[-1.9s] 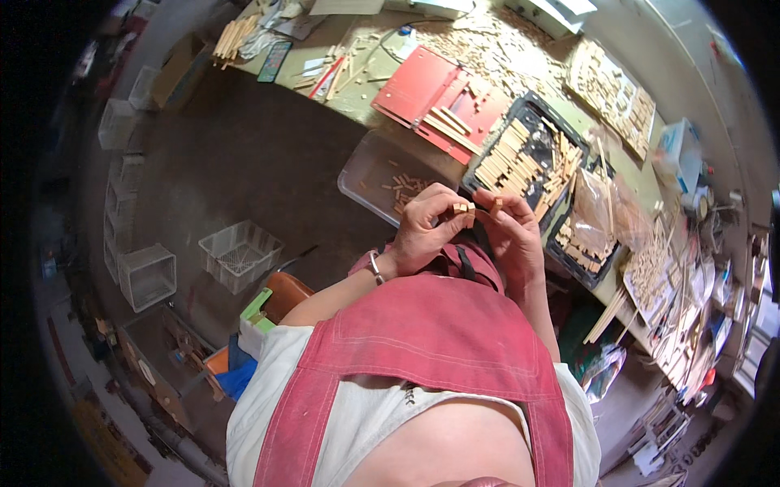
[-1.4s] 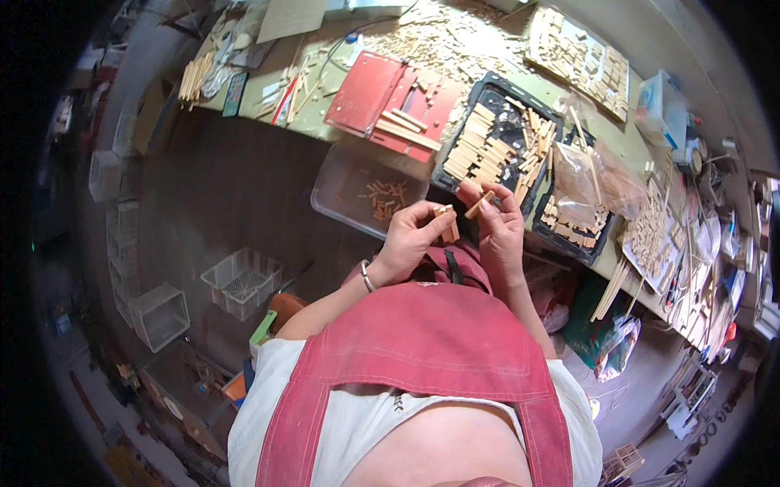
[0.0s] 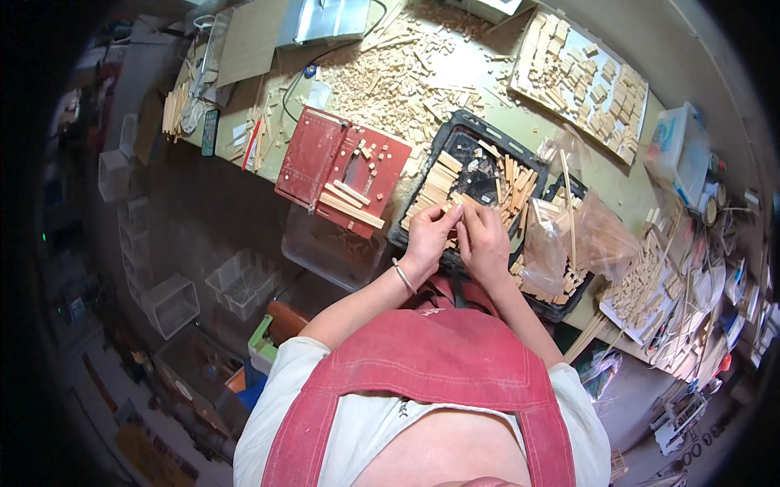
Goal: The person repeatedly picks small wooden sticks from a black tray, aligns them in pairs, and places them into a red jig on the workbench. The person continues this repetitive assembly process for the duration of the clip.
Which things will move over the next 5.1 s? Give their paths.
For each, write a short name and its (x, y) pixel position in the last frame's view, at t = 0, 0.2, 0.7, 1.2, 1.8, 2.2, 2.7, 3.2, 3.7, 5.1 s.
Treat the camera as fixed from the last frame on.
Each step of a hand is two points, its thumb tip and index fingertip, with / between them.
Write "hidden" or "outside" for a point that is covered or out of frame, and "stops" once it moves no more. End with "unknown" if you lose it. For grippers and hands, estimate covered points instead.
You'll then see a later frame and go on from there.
small bunch of wooden sticks: (456, 202) (453, 202) (457, 206) (457, 205) (465, 154) stops
small bunch of wooden sticks: hidden hidden hidden hidden hidden hidden (499, 159) (497, 156) (499, 152) (344, 287)
left hand: (456, 206)/(464, 211) (457, 203)/(463, 207) (459, 205)/(463, 204) (462, 207)/(462, 200) (421, 233)/(419, 225) (415, 243)/(414, 235) (418, 243)/(417, 236) (421, 245)/(421, 238) (425, 252)/(428, 241) (330, 277)/(333, 272)
right hand: (462, 224)/(465, 203) (465, 218)/(466, 204) (459, 226)/(468, 204) (465, 224)/(473, 205) (472, 163)/(477, 156) (478, 155)/(484, 142) (501, 168)/(507, 166) (496, 165)/(504, 161) (500, 160)/(506, 158) (348, 295)/(344, 285)

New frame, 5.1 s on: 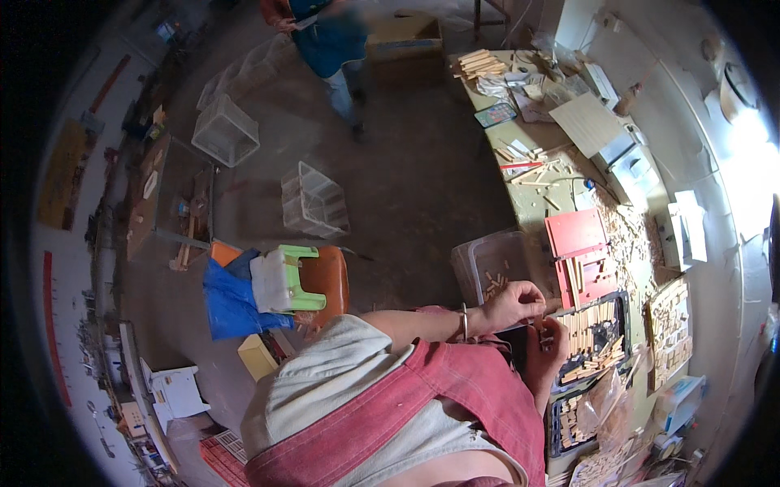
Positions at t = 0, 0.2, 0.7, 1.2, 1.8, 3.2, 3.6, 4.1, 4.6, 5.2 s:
small bunch of wooden sticks: (540, 321) (533, 305) (518, 298) (519, 308) (513, 321) (507, 330) (507, 325) (511, 321) (519, 324) (543, 339)
left hand: (544, 308)/(542, 306) (531, 292)/(531, 292) (514, 300)/(518, 291) (517, 310)/(521, 301) (512, 322)/(517, 314) (506, 332)/(511, 324) (506, 327)/(511, 318) (511, 322)/(515, 314) (519, 325)/(523, 317) (542, 341)/(546, 335)
right hand: (531, 329)/(543, 320) (528, 317)/(534, 311) (519, 313)/(523, 309) (523, 323)/(525, 317) (516, 332)/(520, 328) (508, 344)/(513, 341) (508, 340)/(514, 334) (512, 335)/(517, 330) (522, 335)/(526, 331) (545, 348)/(550, 345)

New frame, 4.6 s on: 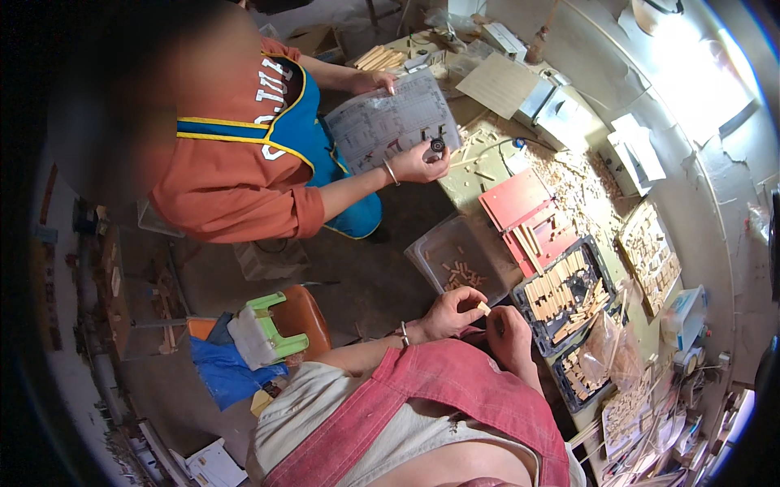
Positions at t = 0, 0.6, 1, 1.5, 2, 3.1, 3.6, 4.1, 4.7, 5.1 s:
small bunch of wooden sticks: (484, 309) (513, 315) (522, 308) (524, 307) (588, 292) (589, 289) (585, 289) (584, 289) (587, 286) (610, 296)
left hand: (483, 310)/(486, 301) (513, 317)/(516, 310) (523, 310)/(523, 303) (524, 308)/(525, 300) (510, 307)/(507, 289) (516, 314)/(509, 299) (513, 316)/(507, 301) (508, 315)/(503, 301) (499, 318)/(495, 304) (522, 315)/(522, 303)
right hand: (491, 318)/(493, 314) (518, 324)/(522, 320) (526, 319)/(529, 312) (529, 316)/(532, 313) (585, 295)/(588, 296) (584, 290)/(592, 293) (582, 290)/(589, 292) (581, 290)/(588, 290) (585, 287)/(590, 288) (605, 292)/(604, 293)

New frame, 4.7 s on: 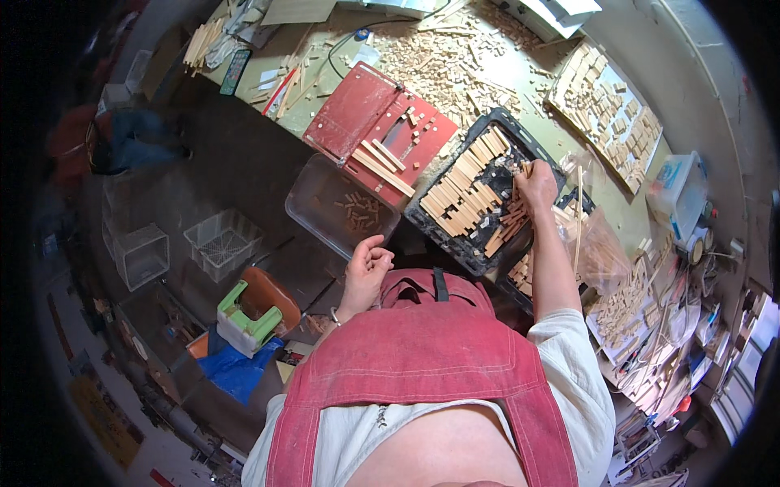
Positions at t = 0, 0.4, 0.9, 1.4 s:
small bunch of wooden sticks: (525, 169) (558, 179) (471, 228) (438, 235)
left hand: (388, 256)/(384, 237) (409, 248)/(411, 230) (455, 241)/(466, 215) (424, 244)/(431, 225)
right hand: (522, 171)/(531, 170) (548, 176)/(549, 176) (462, 236)/(468, 223) (437, 241)/(438, 229)

